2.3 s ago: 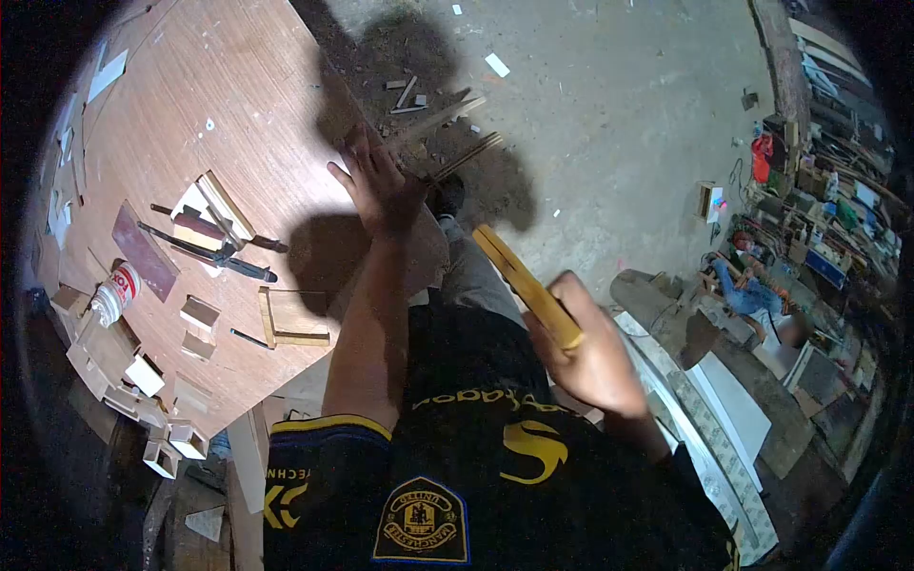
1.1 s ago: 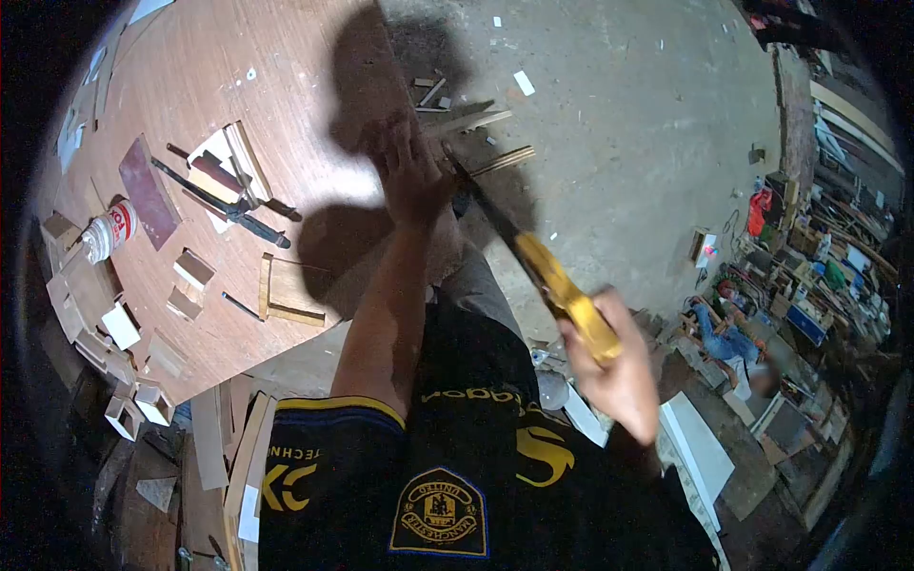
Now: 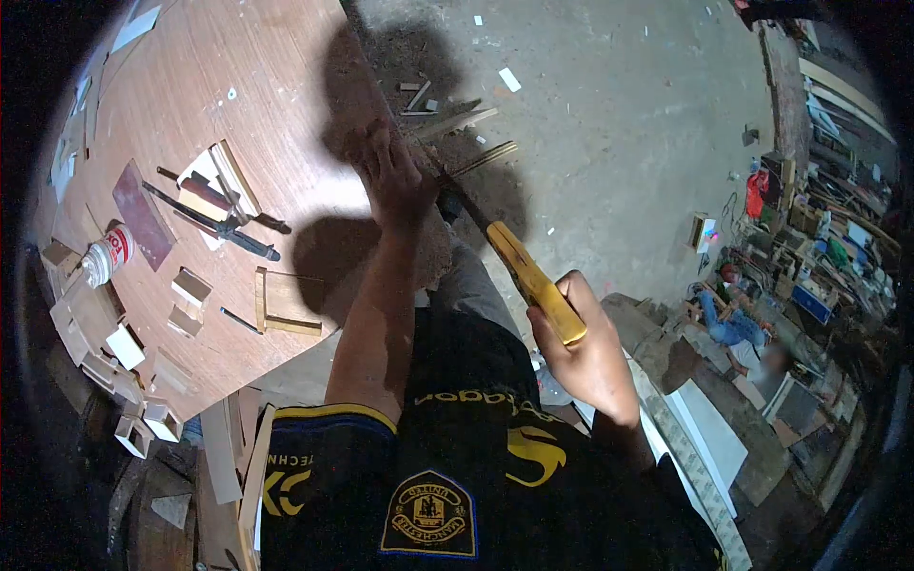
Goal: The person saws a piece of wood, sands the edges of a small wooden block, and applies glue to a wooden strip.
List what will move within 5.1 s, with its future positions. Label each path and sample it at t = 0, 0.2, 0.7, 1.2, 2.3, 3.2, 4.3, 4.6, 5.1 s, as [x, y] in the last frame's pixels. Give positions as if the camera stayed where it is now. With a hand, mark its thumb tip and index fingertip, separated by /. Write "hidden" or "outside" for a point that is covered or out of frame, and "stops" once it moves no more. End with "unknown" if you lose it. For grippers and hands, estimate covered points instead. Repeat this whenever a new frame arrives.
hand saw with yellow handle: [503, 240] [504, 237] [527, 267] [531, 266] [526, 267] [512, 270] [538, 281] [532, 282] [540, 289]
left hand: [435, 155]/[389, 124] [439, 156]/[394, 122] [436, 161]/[391, 122] [447, 159]/[393, 122] [454, 188]/[445, 138] [499, 152]/[480, 151] [506, 151]/[486, 158] [510, 154]/[493, 163] [508, 153]/[496, 156]
right hand: [537, 315]/[557, 305] [540, 314]/[557, 309] [559, 344]/[582, 331] [566, 357]/[589, 344] [554, 350]/[575, 333] [543, 369]/[563, 344] [562, 369]/[595, 349] [556, 374]/[590, 348] [557, 368]/[591, 357]

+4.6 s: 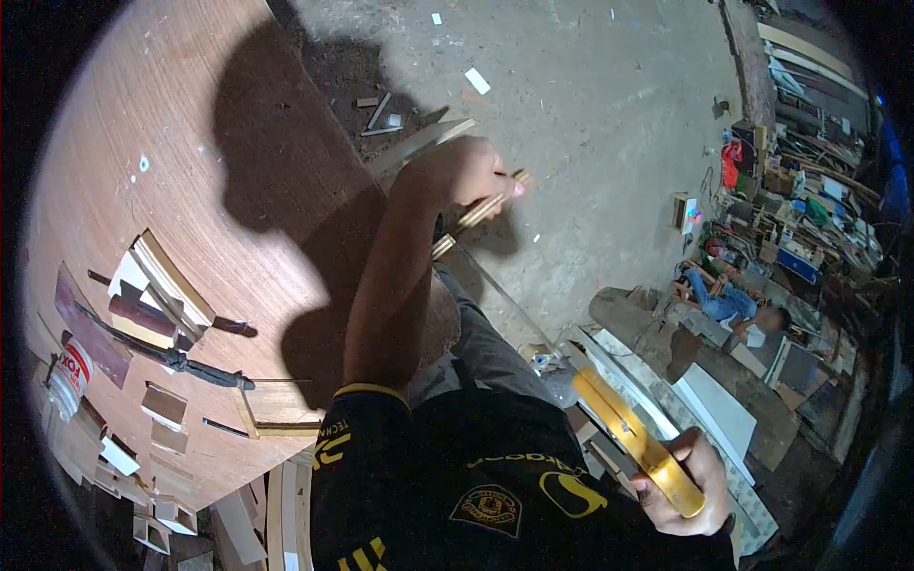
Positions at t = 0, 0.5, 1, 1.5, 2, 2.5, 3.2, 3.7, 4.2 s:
hand saw with yellow handle: [586, 381] [591, 384] [595, 396] [610, 392] [601, 395] [552, 349] [638, 327] [499, 239] [287, 170]
small plywood strip: [490, 204] [491, 203] [492, 199] [486, 192] [488, 199] [491, 185] [397, 184] [335, 468] [292, 540]
left hand: [521, 194]/[498, 205] [519, 193]/[501, 195] [519, 188]/[497, 200] [514, 180]/[491, 191] [518, 187]/[498, 194] [520, 172]/[503, 185] [399, 140]/[391, 121] [328, 517]/[328, 506] [306, 540]/[297, 529]
right hand: [625, 485]/[664, 459] [622, 472]/[657, 455] [621, 479]/[642, 455] [640, 474]/[676, 454] [636, 494]/[669, 472] [602, 422]/[617, 409] [670, 379]/[681, 373] [609, 376]/[634, 361] [370, 303]/[368, 297]

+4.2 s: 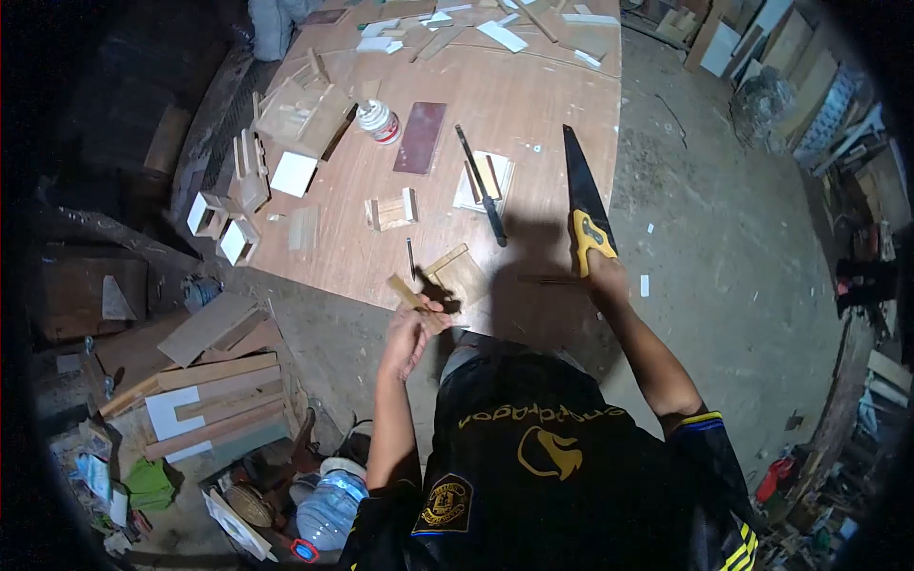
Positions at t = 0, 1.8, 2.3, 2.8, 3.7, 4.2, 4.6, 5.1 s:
hand saw with yellow handle: [587, 214] [563, 188] stops
small plywood strip: [414, 300] [303, 295] [331, 300] [350, 357] [440, 374] [435, 411] [435, 444] [432, 455]
sandpaper-wrapped sanding block: [483, 177] [483, 177] [477, 169] [489, 172] [487, 289] [452, 356] [419, 397] [413, 420]
long dark metal file: [481, 186] [522, 164] [535, 170] stops
left hand: [422, 309]/[427, 301] [302, 292]/[311, 298] [330, 299]/[347, 310] [352, 360]/[364, 357] [449, 387]/[451, 372] [429, 433]/[435, 399] [392, 433]/[434, 425] [395, 437]/[432, 440]
right hand: [586, 266]/[591, 261] [514, 191]/[526, 177] [456, 181]/[482, 151] [491, 198]/[496, 171] [514, 364]/[497, 283] [497, 454]/[469, 373] [462, 442]/[426, 450] [449, 440]/[405, 472]

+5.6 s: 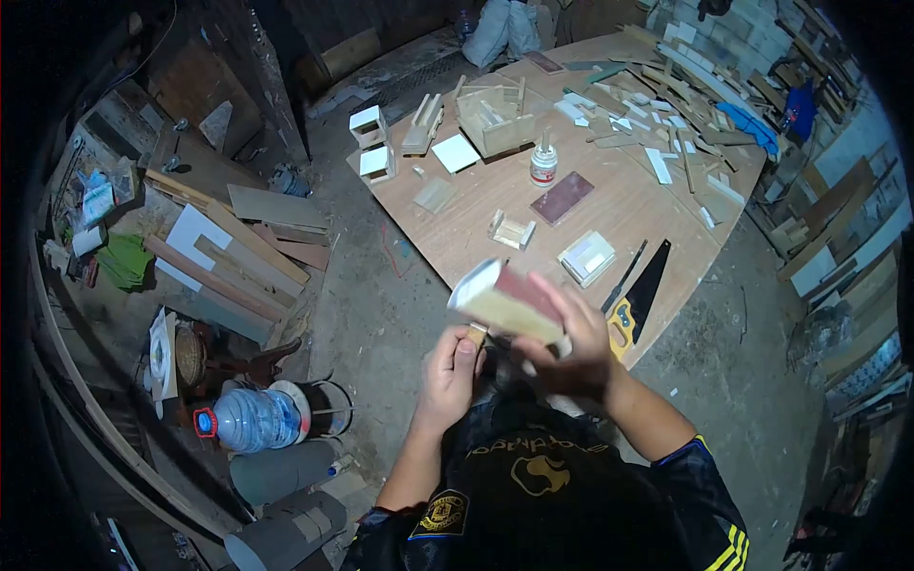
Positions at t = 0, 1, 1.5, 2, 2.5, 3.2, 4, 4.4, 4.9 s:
small plywood strip: [476, 337] [492, 330] [463, 335] [472, 327] [486, 317] [502, 333] [485, 336] [501, 340] [480, 352]
sandpaper-wrapped sanding block: [510, 304] [516, 284] [504, 299] [516, 289] [524, 268] [538, 290] [514, 301] [509, 298] [495, 301]
left hand: [466, 337]/[482, 339] [485, 329]/[486, 323] [483, 327]/[479, 319] [484, 322]/[475, 309] [479, 325]/[483, 313] [491, 336]/[500, 325] [481, 337]/[495, 330] [498, 342]/[498, 333] [459, 332]/[488, 351]
right hand: [522, 335]/[530, 272] [528, 322]/[534, 261] [521, 326]/[524, 267] [530, 319]/[533, 266] [537, 297]/[543, 240] [551, 311]/[560, 252] [531, 330]/[537, 263] [530, 331]/[529, 262] [516, 339]/[519, 265]

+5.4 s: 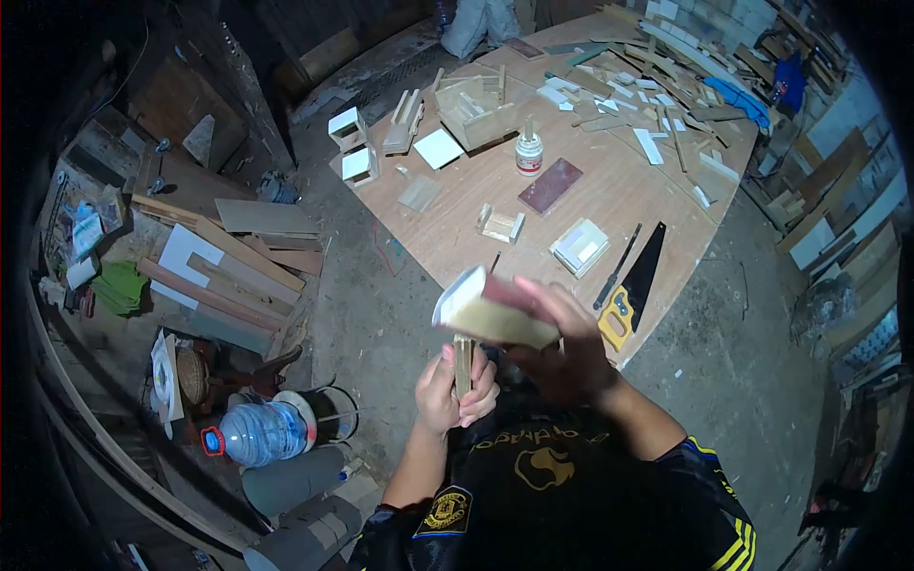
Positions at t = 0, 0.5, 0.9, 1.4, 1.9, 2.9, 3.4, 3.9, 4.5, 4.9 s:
small plywood strip: [463, 365] [460, 373] [467, 376] [493, 358] [499, 361] [473, 356] [457, 352] [412, 360] [352, 368] [413, 371]
sandpaper-wrapped sanding block: [496, 310] [473, 323] [504, 295] [496, 311] [496, 322] [489, 313] [472, 304] [504, 321] [472, 384] [430, 341]
left hand: [437, 342]/[472, 377] [452, 344]/[466, 379] [458, 353]/[470, 394] [490, 363]/[491, 349] [500, 364]/[499, 355] [471, 357]/[476, 356] [445, 355]/[467, 357] [393, 367]/[422, 362] [354, 381]/[379, 364] [405, 381]/[420, 371]
right hand: [513, 343]/[522, 269] [496, 363]/[496, 301] [513, 333]/[520, 267] [514, 350]/[513, 280] [518, 359]/[510, 289] [511, 354]/[504, 285] [501, 348]/[493, 264] [514, 361]/[515, 284] [503, 400]/[480, 347] [459, 388]/[460, 283]

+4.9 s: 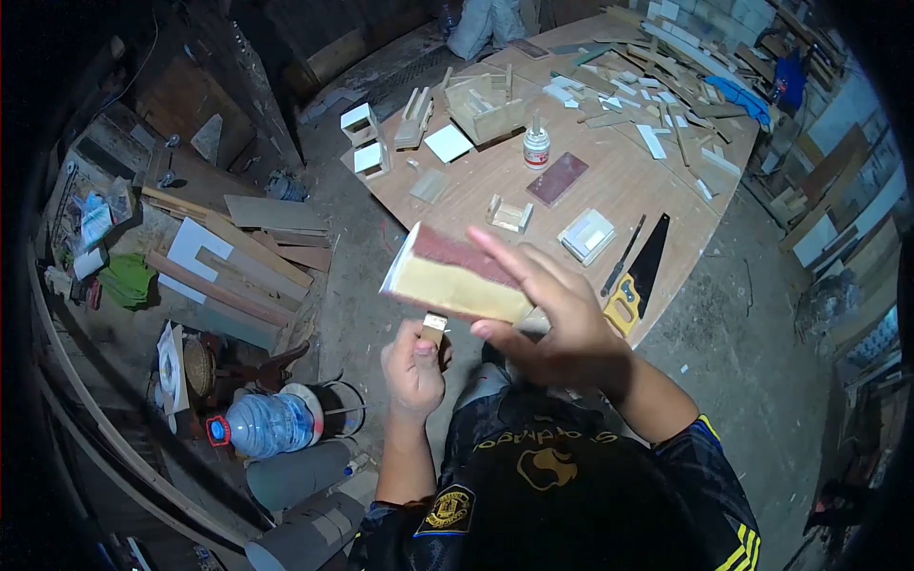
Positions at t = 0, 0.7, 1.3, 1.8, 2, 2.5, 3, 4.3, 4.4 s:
small plywood strip: [431, 331] [412, 271] [401, 261] [404, 263] [390, 250] [370, 243] [373, 243] [367, 226] [378, 232]
sandpaper-wrapped sanding block: [457, 277] [398, 289] [412, 205] [409, 216] [407, 208] [428, 234] [393, 255] [440, 296] [452, 261]
left hand: [425, 337]/[437, 335] [406, 304]/[414, 303] [390, 246]/[391, 292] [393, 250]/[432, 245] [378, 243]/[426, 231] [351, 227]/[375, 225] [366, 227]/[382, 219] [348, 196]/[368, 225] [360, 200]/[381, 221]
right hand: [483, 326]/[485, 222] [429, 300]/[404, 254] [419, 246]/[428, 185] [403, 257]/[436, 199] [391, 245]/[439, 195] [412, 266]/[459, 215] [402, 285]/[411, 222] [441, 335]/[450, 268] [444, 308]/[467, 237]

